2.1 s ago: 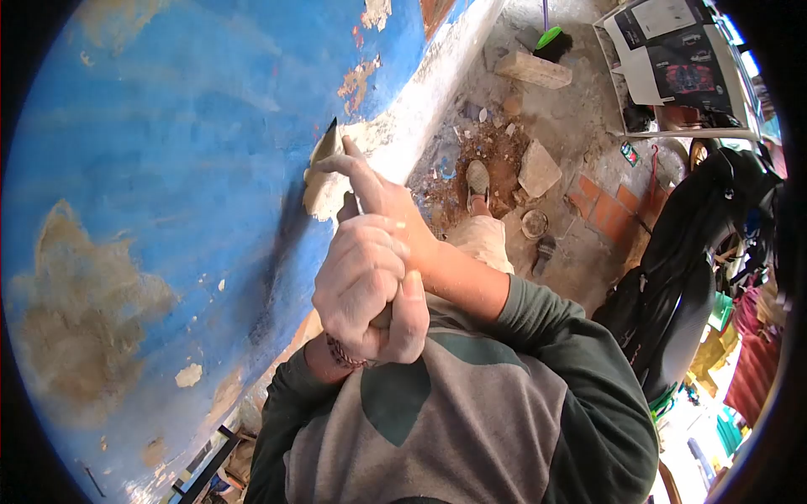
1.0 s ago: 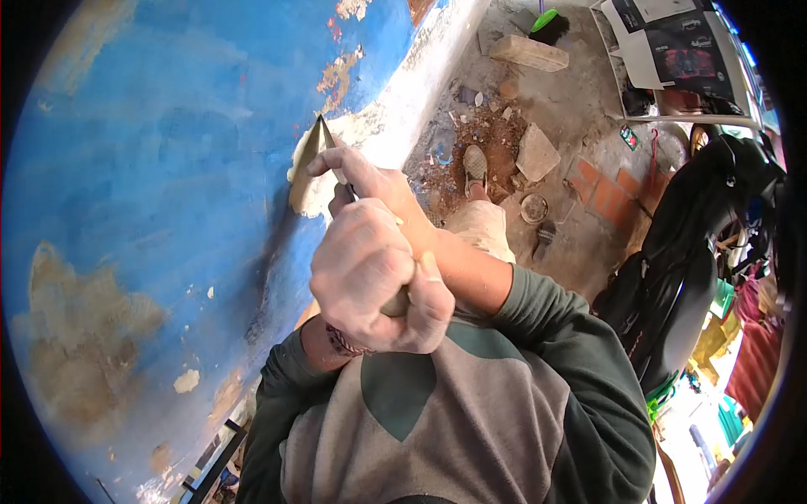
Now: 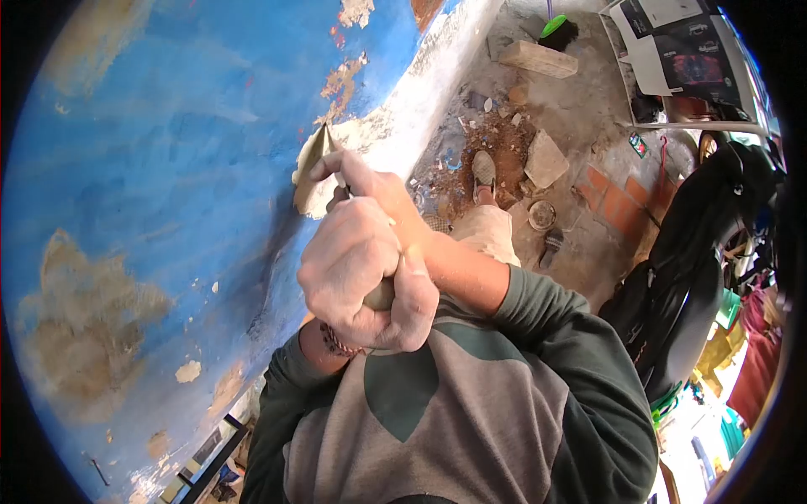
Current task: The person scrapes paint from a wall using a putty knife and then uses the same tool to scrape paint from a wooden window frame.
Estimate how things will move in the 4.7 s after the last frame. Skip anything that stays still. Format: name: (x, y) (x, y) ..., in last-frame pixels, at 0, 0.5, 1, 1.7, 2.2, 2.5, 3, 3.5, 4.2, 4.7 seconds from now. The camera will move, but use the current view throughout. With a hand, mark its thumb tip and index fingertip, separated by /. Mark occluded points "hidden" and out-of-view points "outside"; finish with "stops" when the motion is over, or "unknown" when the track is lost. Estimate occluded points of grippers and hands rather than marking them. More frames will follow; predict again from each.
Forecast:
metal putty knife: (347, 188) (348, 185) (349, 181) (356, 181) (362, 177) (359, 179) (344, 197) (338, 206) (351, 181) (357, 172)
left hand: (394, 246)/(389, 247) (400, 231)/(389, 244) (399, 234)/(391, 238) (409, 231)/(400, 243) (416, 233)/(405, 242) (426, 259)/(414, 262) (405, 290)/(396, 292) (393, 280)/(378, 285) (401, 256)/(389, 259) (405, 246)/(393, 245)
right hand: (324, 208)/(323, 168) (331, 191)/(321, 159) (331, 193)/(321, 163) (342, 185)/(331, 158) (346, 182)/(336, 145) (339, 186)/(331, 158) (321, 187)/(305, 155) (313, 189)/(316, 162) (328, 174)/(318, 144) (336, 178)/(326, 130)

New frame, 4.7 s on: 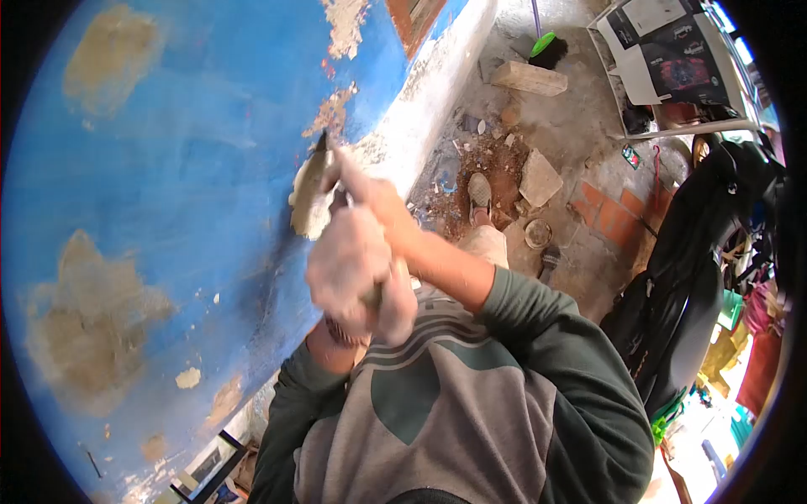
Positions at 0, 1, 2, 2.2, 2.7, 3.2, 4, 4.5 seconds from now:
metal putty knife: (345, 194) (357, 161) (337, 171) (324, 191) (339, 149) (360, 139) (363, 114) (366, 117)
left hand: (387, 259)/(377, 259) (390, 219)/(382, 227) (399, 273)/(392, 263) (380, 270)/(368, 260) (383, 238)/(374, 230) (407, 214)/(386, 209) (417, 219)/(401, 200) (427, 210)/(416, 192)
right hand: (329, 201)/(319, 156) (342, 167)/(333, 125) (321, 172)/(313, 91) (315, 176)/(302, 110) (330, 146)/(320, 87) (341, 154)/(335, 89) (345, 135)/(346, 52) (345, 138)/(336, 63)

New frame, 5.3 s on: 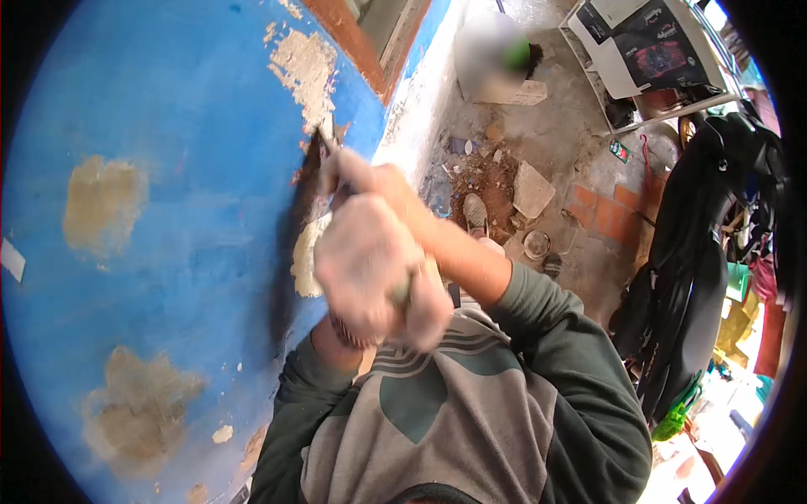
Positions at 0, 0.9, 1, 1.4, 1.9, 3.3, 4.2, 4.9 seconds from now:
metal putty knife: (348, 188) (347, 202) (354, 181) (345, 191) (346, 203) (324, 260) (337, 271) (344, 244)
left hand: (413, 259)/(399, 252) (425, 261)/(410, 264) (424, 246)/(407, 249) (436, 245)/(414, 248) (427, 259)/(410, 261) (389, 341)/(379, 335) (391, 316)/(382, 315) (409, 299)/(396, 300)
right hand: (329, 193)/(328, 179) (334, 213)/(334, 198) (340, 201)/(340, 184) (334, 197)/(336, 186) (335, 220)/(337, 207) (318, 262)/(296, 225) (328, 258)/(316, 236) (340, 244)/(324, 216)

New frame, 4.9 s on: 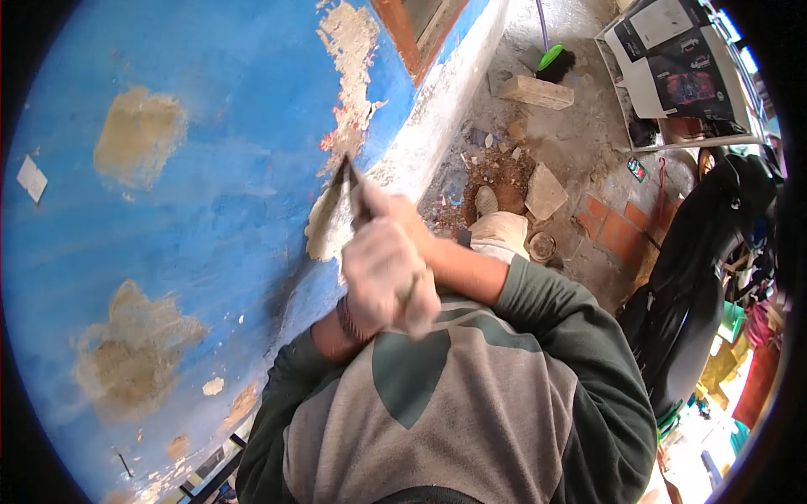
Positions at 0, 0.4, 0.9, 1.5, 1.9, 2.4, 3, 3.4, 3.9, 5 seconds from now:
metal putty knife: (363, 210) (369, 202) (457, 192) (435, 96) (430, 99) (419, 139) (414, 140) (398, 158) (403, 149) (377, 178)
left hand: (420, 269)/(408, 268) (417, 246)/(407, 249) (434, 262)/(429, 249) (456, 102)/(382, 111) (455, 94)/(376, 118) (430, 122)/(354, 159) (454, 133)/(357, 155) (425, 143)/(343, 178) (432, 138)/(347, 167) (423, 215)/(363, 158)
right hand: (357, 211)/(345, 182) (379, 208)/(373, 163) (460, 192)/(451, 204) (467, 94)/(441, 89) (464, 98)/(427, 98) (450, 128)/(411, 128) (461, 140)/(421, 132) (443, 145)/(404, 144) (441, 147)/(403, 143) (419, 205)/(377, 180)

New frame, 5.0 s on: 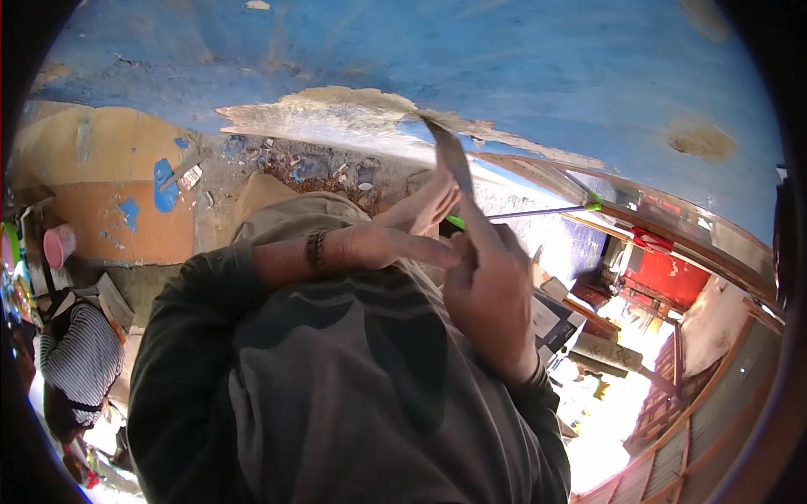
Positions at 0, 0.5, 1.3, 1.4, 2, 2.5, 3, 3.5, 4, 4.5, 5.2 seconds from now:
metal putty knife: (464, 189) (454, 190) (452, 190) (470, 206) (464, 197) (470, 202) (447, 191) (471, 193) (488, 203) (461, 198) (477, 201)
left hand: (450, 250)/(455, 151) (453, 244)/(454, 147) (457, 234)/(446, 145) (459, 260)/(465, 150) (455, 238)/(461, 154) (455, 245)/(451, 147) (462, 222)/(435, 138) (485, 224)/(455, 140) (499, 226)/(472, 151) (485, 216)/(438, 148) (492, 227)/(458, 147)
right hand: (459, 245)/(469, 194) (447, 244)/(459, 192) (446, 232)/(460, 183) (458, 251)/(477, 198) (455, 236)/(463, 202) (470, 244)/(474, 203) (456, 222)/(457, 192) (475, 213)/(474, 191) (482, 220)/(481, 199) (465, 212)/(461, 192) (474, 222)/(474, 198)

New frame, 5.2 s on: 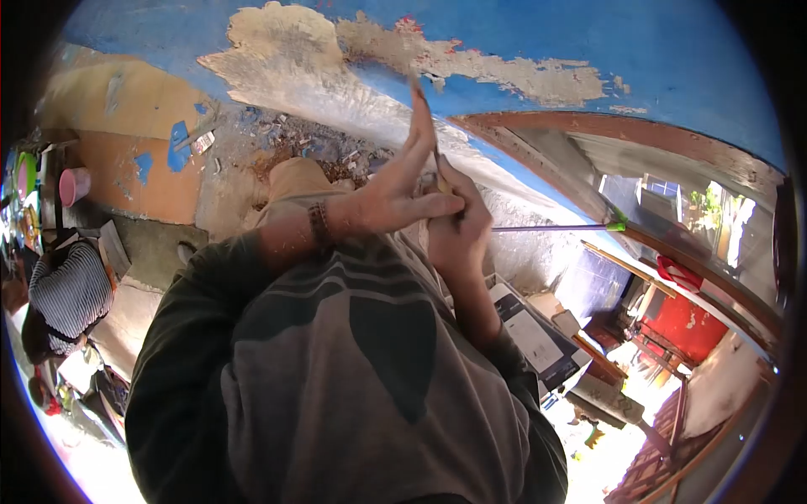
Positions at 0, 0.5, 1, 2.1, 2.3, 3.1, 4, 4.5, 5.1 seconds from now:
metal putty knife: (436, 157) (423, 164) (458, 178) (563, 186) (579, 211) (559, 189) (579, 199) (590, 208) (593, 216)
left hand: (450, 191)/(411, 85) (433, 214)/(419, 102) (471, 205)/(436, 112) (565, 233)/(526, 106) (576, 265)/(538, 114) (566, 250)/(544, 127) (577, 273)/(562, 135) (583, 242)/(555, 127) (582, 272)/(560, 126)
right hand: (434, 189)/(436, 158) (419, 200)/(424, 175) (469, 208)/(466, 183) (565, 227)/(569, 181) (578, 246)/(582, 199) (564, 227)/(569, 177) (589, 244)/(589, 199) (594, 243)/(588, 203) (603, 261)/(601, 216)

